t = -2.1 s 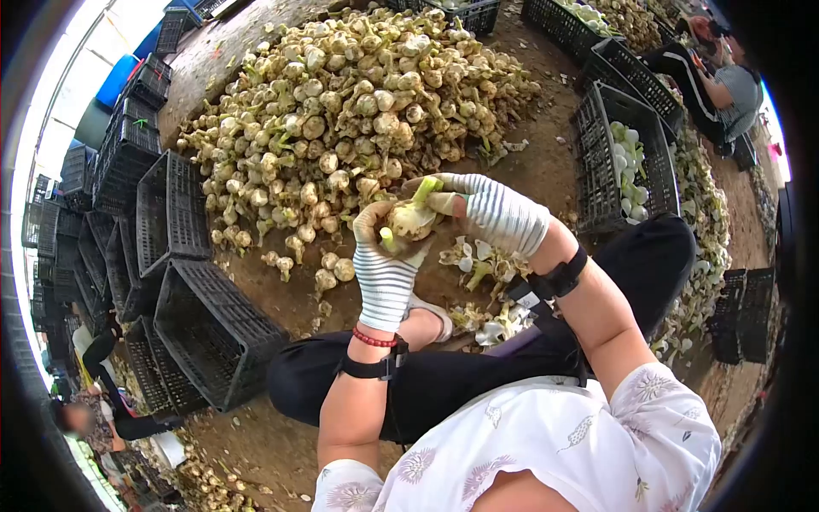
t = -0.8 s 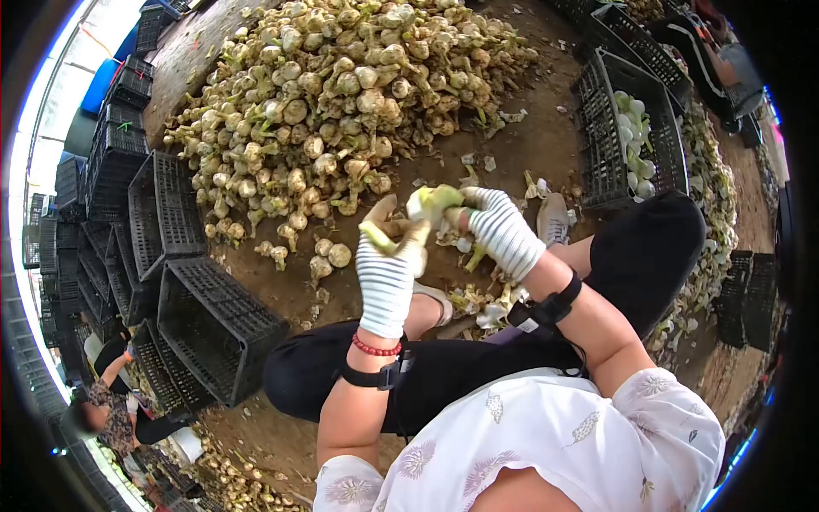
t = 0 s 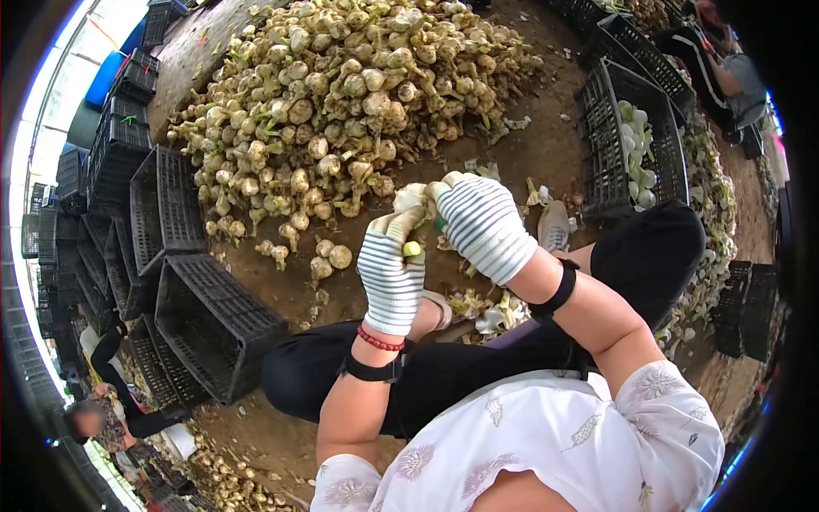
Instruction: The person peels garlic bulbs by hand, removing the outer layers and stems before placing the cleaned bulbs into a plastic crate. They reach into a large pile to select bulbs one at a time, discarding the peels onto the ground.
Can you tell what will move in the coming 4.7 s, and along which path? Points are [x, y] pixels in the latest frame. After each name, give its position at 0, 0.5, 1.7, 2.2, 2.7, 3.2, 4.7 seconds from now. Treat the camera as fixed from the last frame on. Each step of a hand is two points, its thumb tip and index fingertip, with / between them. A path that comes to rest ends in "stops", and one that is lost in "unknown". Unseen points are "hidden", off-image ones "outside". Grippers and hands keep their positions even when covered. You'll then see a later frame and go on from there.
peeled white garlic bulb with green stem: [411, 253] [392, 249] hidden hidden hidden hidden hidden
garlic bulb with pale stem: hidden hidden hidden [392, 50] [378, 200] [395, 205] [410, 203]
left hand: [417, 224]/[412, 209] [378, 211]/[383, 203] [403, 188]/[393, 179] [380, 184]/[380, 176] [404, 208]/[358, 180] [423, 218]/[372, 187] [396, 209]/[395, 203]
right hand: [437, 207]/[442, 198] [483, 194]/[448, 155] outside [382, 65]/[399, 41] [411, 170]/[401, 156] [412, 193]/[402, 179] [449, 223]/[423, 188]

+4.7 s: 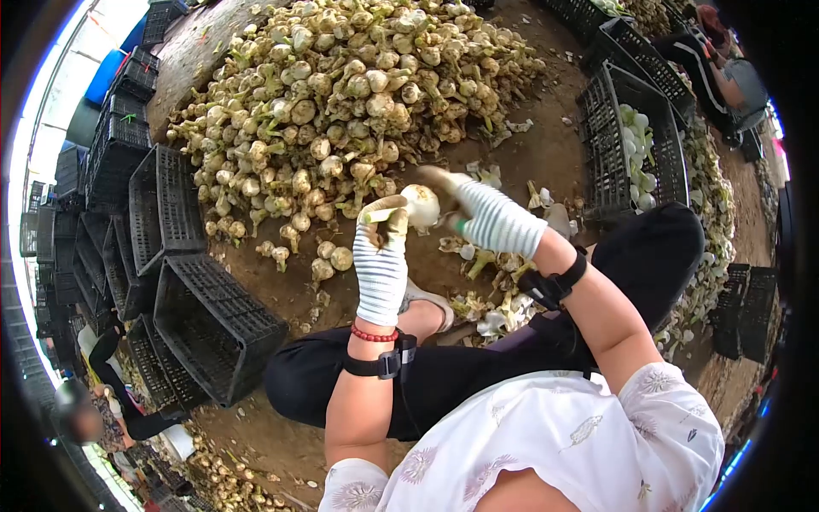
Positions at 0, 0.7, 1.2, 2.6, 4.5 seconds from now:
garlic bulb with pale stem: [417, 206] [406, 205] [407, 201] [414, 242] [399, 252]
large garlic bulb with green stem: hidden hidden hidden [414, 199] [402, 210]
left hand: [403, 213]/[402, 206] [398, 212]/[391, 206] [400, 227]/[399, 212] [415, 204]/[402, 184] [425, 227]/[377, 196]
right hand: [455, 226]/[429, 192] [451, 201]/[440, 185] [456, 172]/[463, 165] [445, 161]/[420, 144] [470, 208]/[463, 190]

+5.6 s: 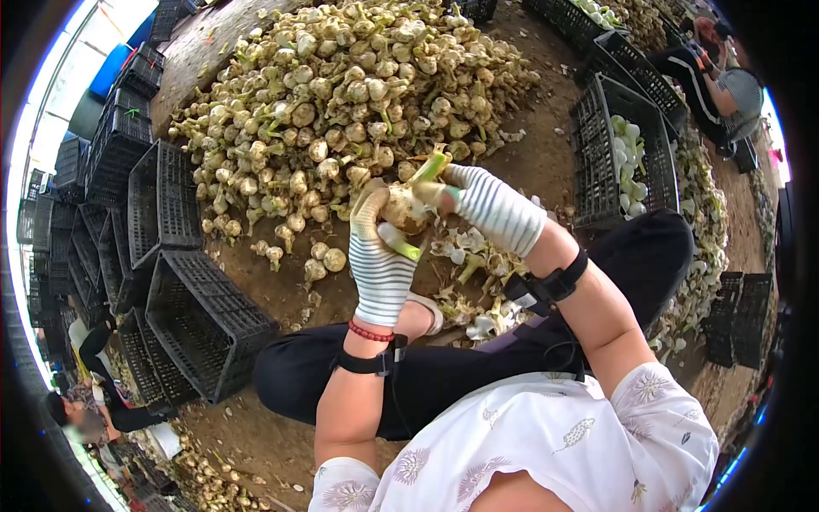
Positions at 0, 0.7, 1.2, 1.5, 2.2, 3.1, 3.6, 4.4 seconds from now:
garlic bulb with pale stem: [394, 239] [397, 237] [392, 243] [396, 242] [410, 254] [355, 236] [400, 244] [413, 263]
large garlic bulb with green stem: [406, 207] [408, 205] [404, 211] [410, 210] [419, 218] [367, 198] [413, 194] [426, 206]
left hand: [422, 229]/[378, 190] [434, 227]/[381, 191] [435, 233]/[380, 192] [435, 235]/[385, 191] [392, 204]/[412, 209] [336, 203]/[345, 206] [409, 211]/[407, 194] [421, 220]/[425, 203]
right hand: [427, 186]/[414, 181] [428, 182]/[410, 172] [422, 191]/[408, 174] [434, 200]/[420, 192] [460, 212]/[447, 208] [487, 210]/[479, 198] [434, 199]/[437, 191] [453, 196]/[454, 191]

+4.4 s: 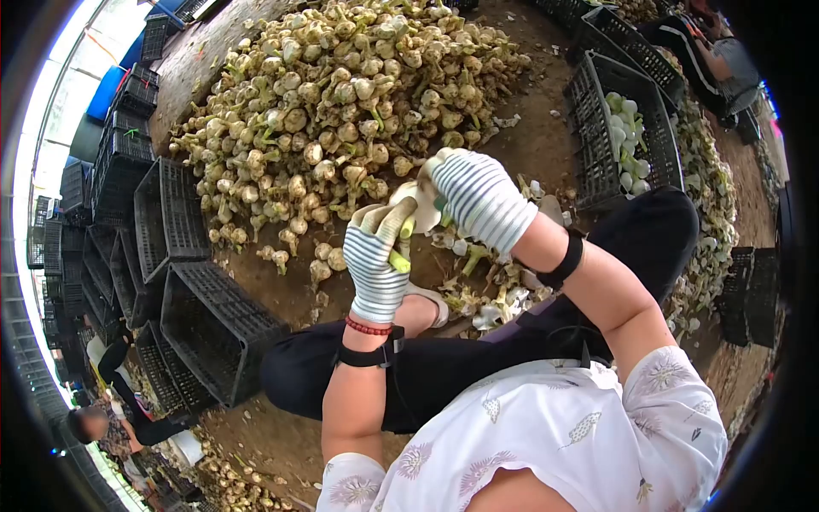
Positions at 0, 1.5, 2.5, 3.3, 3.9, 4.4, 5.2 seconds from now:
large garlic bulb with green stem: [409, 201] [458, 20] hidden hidden hidden hidden hidden
garlic bulb with long green stem: hidden hidden [355, 181] [391, 199] [402, 206] [399, 209] [388, 202]
left hand: [404, 216]/[405, 199] [400, 193]/[409, 185] [375, 193]/[345, 174] [396, 209]/[380, 187] [375, 207]/[377, 202] [380, 214]/[379, 203] [410, 221]/[374, 184]
right hand: [437, 189]/[438, 183] [467, 27]/[460, 27] [373, 149]/[364, 139] [419, 183]/[403, 174] [457, 188]/[446, 184] [454, 182]/[440, 165] [414, 182]/[399, 178]

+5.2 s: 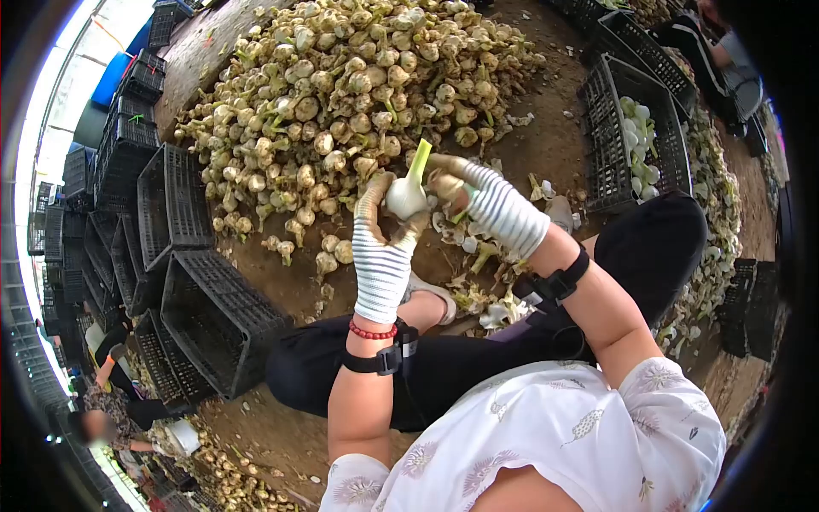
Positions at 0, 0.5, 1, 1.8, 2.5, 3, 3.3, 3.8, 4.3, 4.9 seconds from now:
garlic bulb with long green stem: [407, 196] [419, 201] [417, 198] [415, 187] [372, 215] [357, 222] [373, 227] [379, 236] [388, 244] [385, 242]
small garlic bulb with stem: hidden hidden hidden hidden hidden [384, 125] [369, 188] [389, 204] [389, 203] [397, 203]
left hand: [430, 216]/[393, 176] [437, 224]/[398, 183] [407, 198]/[397, 188] [418, 203]/[405, 195] [364, 202]/[365, 192] [349, 204]/[341, 193] [381, 195]/[363, 179] [403, 221]/[365, 196] [374, 206]/[368, 193] [379, 204]/[383, 205]
right hand: [437, 177]/[419, 172] [442, 185]/[429, 181] [451, 206]/[436, 197] [439, 192]/[437, 181] [399, 195]/[382, 187] [380, 128]/[379, 119] [384, 180]/[375, 170] [387, 182]/[383, 184] [419, 194]/[405, 188] [475, 187]/[460, 178]

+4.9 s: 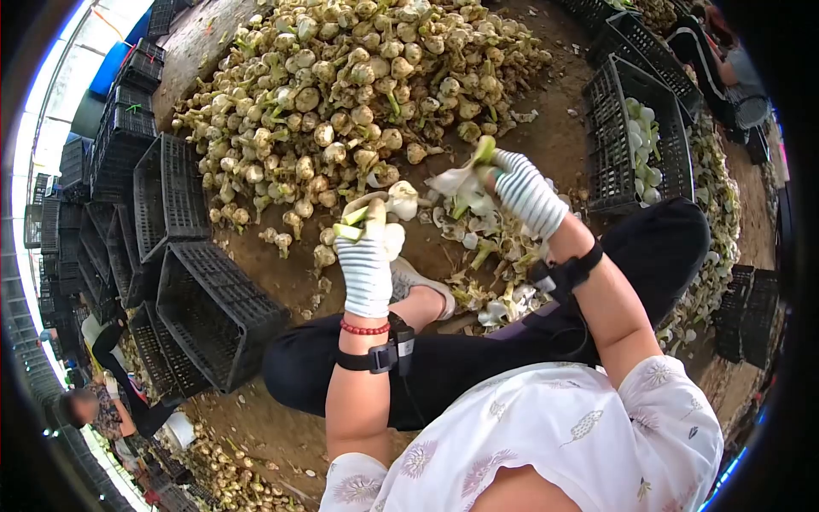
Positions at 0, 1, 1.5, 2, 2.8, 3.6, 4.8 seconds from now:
garlic bulb with long green stem: [388, 239] [406, 236] [410, 230] hidden hidden hidden hidden
small garlic bulb with stem: [401, 200] [417, 186] [420, 181] [454, 148] hidden hidden hidden
brown-skinned garlic bulb: [416, 152] [416, 152] [416, 152] [416, 152] [413, 148] [393, 193] [406, 205]
left hand: [383, 200]/[386, 201] [403, 205]/[398, 198] [406, 203]/[402, 196] [426, 181]/[400, 164] [353, 203]/[352, 190] [423, 205]/[375, 176] [422, 211]/[389, 187]
right hand: [481, 184]/[465, 175] [468, 187]/[462, 175] [479, 176]/[455, 152] [457, 121]/[440, 126] [405, 156]/[420, 145] [497, 113]/[477, 103] [401, 173]/[391, 174]

